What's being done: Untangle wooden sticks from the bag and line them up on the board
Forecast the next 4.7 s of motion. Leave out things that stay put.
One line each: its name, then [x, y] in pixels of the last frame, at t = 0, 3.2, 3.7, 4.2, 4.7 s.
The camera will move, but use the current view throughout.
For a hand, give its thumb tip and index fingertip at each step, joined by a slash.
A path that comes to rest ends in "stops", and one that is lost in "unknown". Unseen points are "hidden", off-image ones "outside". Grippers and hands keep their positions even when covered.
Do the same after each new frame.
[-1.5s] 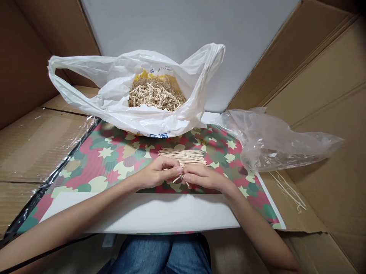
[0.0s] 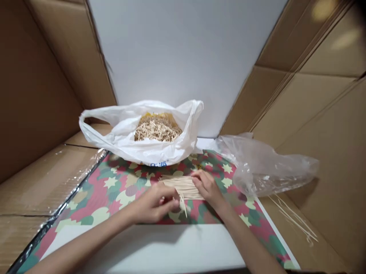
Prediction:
left hand: [179, 207]/[178, 213] [71, 216]/[92, 200] [172, 192]/[169, 193] [173, 190]/[171, 192] [174, 181]/[172, 184]

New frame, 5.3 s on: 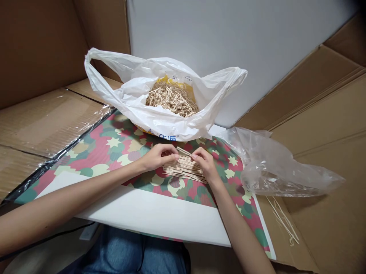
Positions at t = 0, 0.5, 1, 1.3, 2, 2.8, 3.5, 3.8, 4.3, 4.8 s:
thin beige stick: [184, 155] [179, 148] [182, 154] [182, 155] [181, 162] [184, 167] [177, 160] [176, 158] [183, 149] [180, 162]
thin beige stick: [192, 155] [233, 155] [206, 172] hidden hidden hidden hidden hidden hidden hidden
left hand: [180, 157]/[178, 160] [169, 145]/[167, 148] [173, 149]/[171, 151] [177, 153]/[174, 157] [181, 165]/[184, 160] [182, 161]/[183, 160] [176, 151]/[175, 150] [176, 149]/[175, 149] [176, 151]/[174, 151] [178, 169]/[176, 168]
right hand: [193, 156]/[193, 160] [233, 147]/[231, 148] [203, 148]/[198, 153] [190, 158]/[189, 162] [185, 164]/[186, 167] [182, 163]/[184, 167] [180, 166]/[180, 169] [176, 170]/[178, 173] [186, 160]/[188, 164] [183, 162]/[184, 165]

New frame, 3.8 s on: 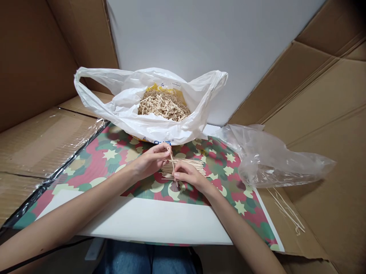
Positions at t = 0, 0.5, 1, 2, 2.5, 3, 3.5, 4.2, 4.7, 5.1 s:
thin beige stick: [173, 163] [178, 153] [177, 166] [172, 173] [173, 175] [173, 177] [178, 170] [178, 171] [177, 172] [177, 175]
left hand: [171, 154]/[170, 154] [171, 156]/[169, 156] [175, 173]/[173, 172] [174, 177]/[168, 178] [174, 178]/[168, 179] [174, 179]/[169, 180] [179, 169]/[177, 169] [177, 173]/[174, 177] [177, 176]/[172, 179] [178, 177]/[174, 179]
right hand: [174, 175]/[176, 177] [183, 163]/[185, 167] [179, 166]/[181, 169] [177, 175]/[177, 181] [176, 177]/[177, 181] [174, 177]/[178, 180] [178, 169]/[182, 172] [180, 169]/[181, 173] [181, 173]/[181, 174] [181, 174]/[181, 177]

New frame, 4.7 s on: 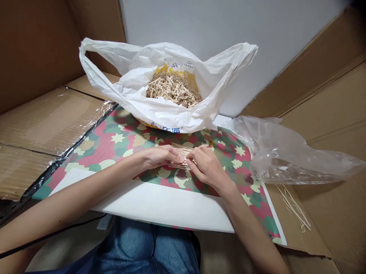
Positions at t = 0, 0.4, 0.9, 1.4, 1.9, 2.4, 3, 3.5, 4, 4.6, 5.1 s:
left hand: [185, 164]/[179, 166] [186, 164]/[182, 167] [189, 159]/[188, 159] [184, 158]/[185, 161] [180, 155]/[179, 158] [180, 150]/[180, 153] [185, 153]/[183, 157] [186, 151]/[183, 157] [192, 157]/[182, 166] [189, 152]/[178, 163] [187, 151]/[176, 162]
right hand: [189, 161]/[189, 162] [189, 163]/[188, 165] [187, 161]/[190, 167] [188, 160]/[191, 166] [186, 159]/[189, 166] [189, 160]/[192, 165] [187, 160]/[189, 171] [191, 159]/[193, 170] [191, 161]/[194, 172] [195, 163]/[198, 174] [192, 169]/[197, 180]

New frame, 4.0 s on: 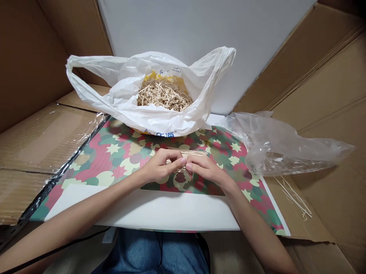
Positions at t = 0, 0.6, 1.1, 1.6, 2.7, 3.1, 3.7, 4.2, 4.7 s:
left hand: [187, 160]/[178, 170] [183, 156]/[174, 167] [182, 155]/[172, 167] [181, 159]/[179, 161] [155, 98]/[152, 98] [153, 112]/[150, 121] [171, 161]/[170, 160] [176, 167]/[174, 167] [176, 159]/[175, 161]
right hand: [186, 164]/[191, 174] [191, 166]/[196, 176] [189, 172]/[195, 182] [193, 162]/[195, 171] [198, 148]/[195, 147] [194, 151]/[191, 149] [193, 153]/[191, 156] [188, 159]/[189, 163] [189, 161]/[190, 164]

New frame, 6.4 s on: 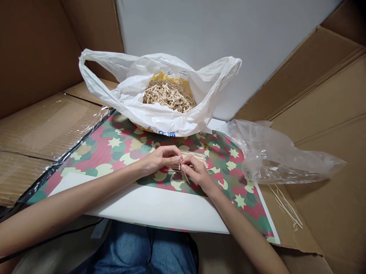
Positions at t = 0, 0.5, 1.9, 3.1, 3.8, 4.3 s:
thin beige stick: [182, 165] [182, 169] [178, 159] [182, 168] [183, 167] [176, 170]
left hand: [181, 159]/[180, 160] [181, 156]/[180, 158] [174, 143]/[173, 144] [181, 176]/[177, 177] [184, 169]/[180, 171] [179, 171]/[175, 172]

